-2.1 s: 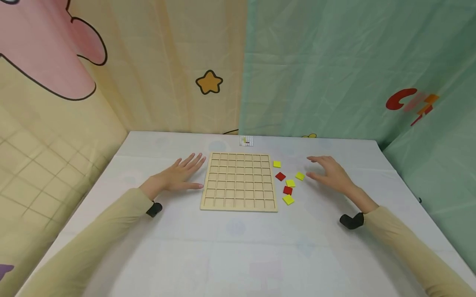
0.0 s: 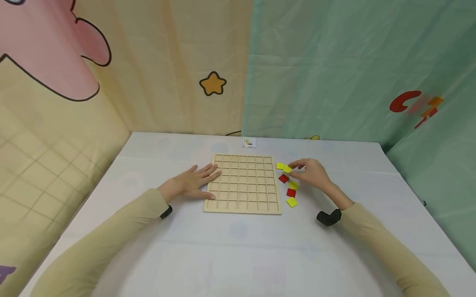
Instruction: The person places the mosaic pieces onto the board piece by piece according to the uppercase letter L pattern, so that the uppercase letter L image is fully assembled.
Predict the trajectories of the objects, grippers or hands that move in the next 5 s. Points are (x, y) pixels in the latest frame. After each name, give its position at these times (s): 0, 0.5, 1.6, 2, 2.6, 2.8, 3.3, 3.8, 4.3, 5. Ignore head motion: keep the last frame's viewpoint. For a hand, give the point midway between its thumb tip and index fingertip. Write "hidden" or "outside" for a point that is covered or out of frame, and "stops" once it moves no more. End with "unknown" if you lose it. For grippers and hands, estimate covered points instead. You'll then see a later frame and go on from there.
yellow square tile: (287, 169) (269, 165) (236, 163) stops
right hand: (288, 171) (270, 166) (236, 163) (234, 165) (242, 160) (249, 158) (269, 155) (280, 163) stops

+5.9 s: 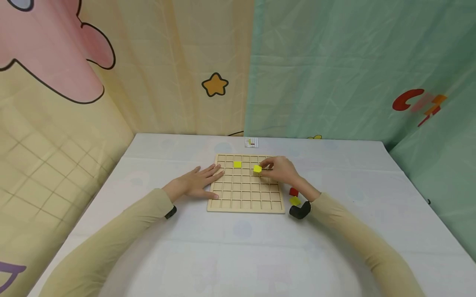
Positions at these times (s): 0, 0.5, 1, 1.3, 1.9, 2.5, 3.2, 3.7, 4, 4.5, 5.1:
yellow square tile: (257, 169) (240, 169) stops
right hand: (258, 171) (240, 171) (238, 170) (238, 171) (238, 170) (260, 163) (290, 171) (297, 183) (298, 186) (297, 186) (296, 180)

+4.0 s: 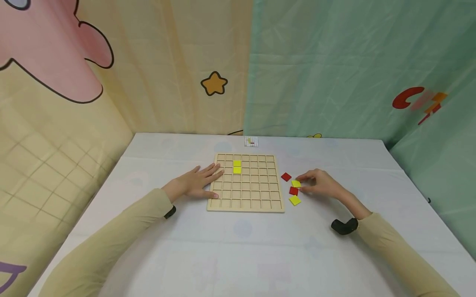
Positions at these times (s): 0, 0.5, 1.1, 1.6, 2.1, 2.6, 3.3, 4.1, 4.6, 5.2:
yellow square tile: (296, 183) (296, 183) (294, 177) (281, 174) (261, 174) (243, 177) (236, 177) stops
right hand: (298, 186) (297, 185) (296, 179) (282, 176) (262, 176) (243, 178) (236, 178) (260, 176) (286, 185) (293, 201)

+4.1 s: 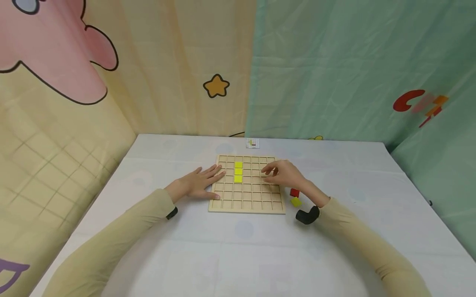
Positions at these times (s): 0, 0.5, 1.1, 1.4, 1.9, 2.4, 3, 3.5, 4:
yellow square tile: (296, 201) (296, 201) (295, 202) (295, 201) (295, 201) (288, 193) (262, 183) (244, 183) (238, 185)
right hand: (261, 177) (287, 187) (294, 202) (295, 205) (295, 205) (287, 195) (261, 185) (243, 185) (237, 187)

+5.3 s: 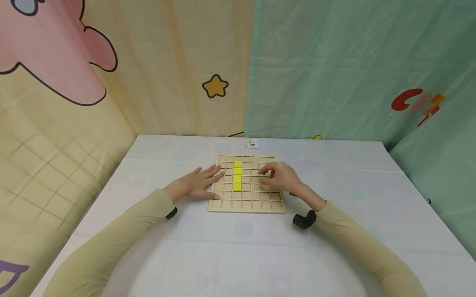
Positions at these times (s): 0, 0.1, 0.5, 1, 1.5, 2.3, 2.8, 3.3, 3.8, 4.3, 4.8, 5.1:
red square tile: (292, 195) (292, 195) (292, 195) (292, 195) (295, 191) (288, 184) (269, 181) (250, 184) (246, 186) stops
right hand: (258, 179) (263, 178) (285, 178) (296, 189) (296, 195) (290, 188) (270, 184) (250, 186) (246, 188) (255, 182) (280, 177) (286, 178)

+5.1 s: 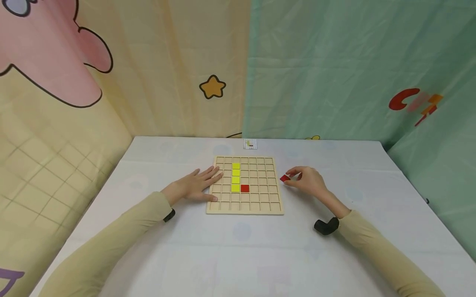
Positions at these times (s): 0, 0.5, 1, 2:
red square tile: (285, 178) (284, 178) (286, 179) (273, 176)
right hand: (285, 179) (286, 181) (287, 182) (274, 178)

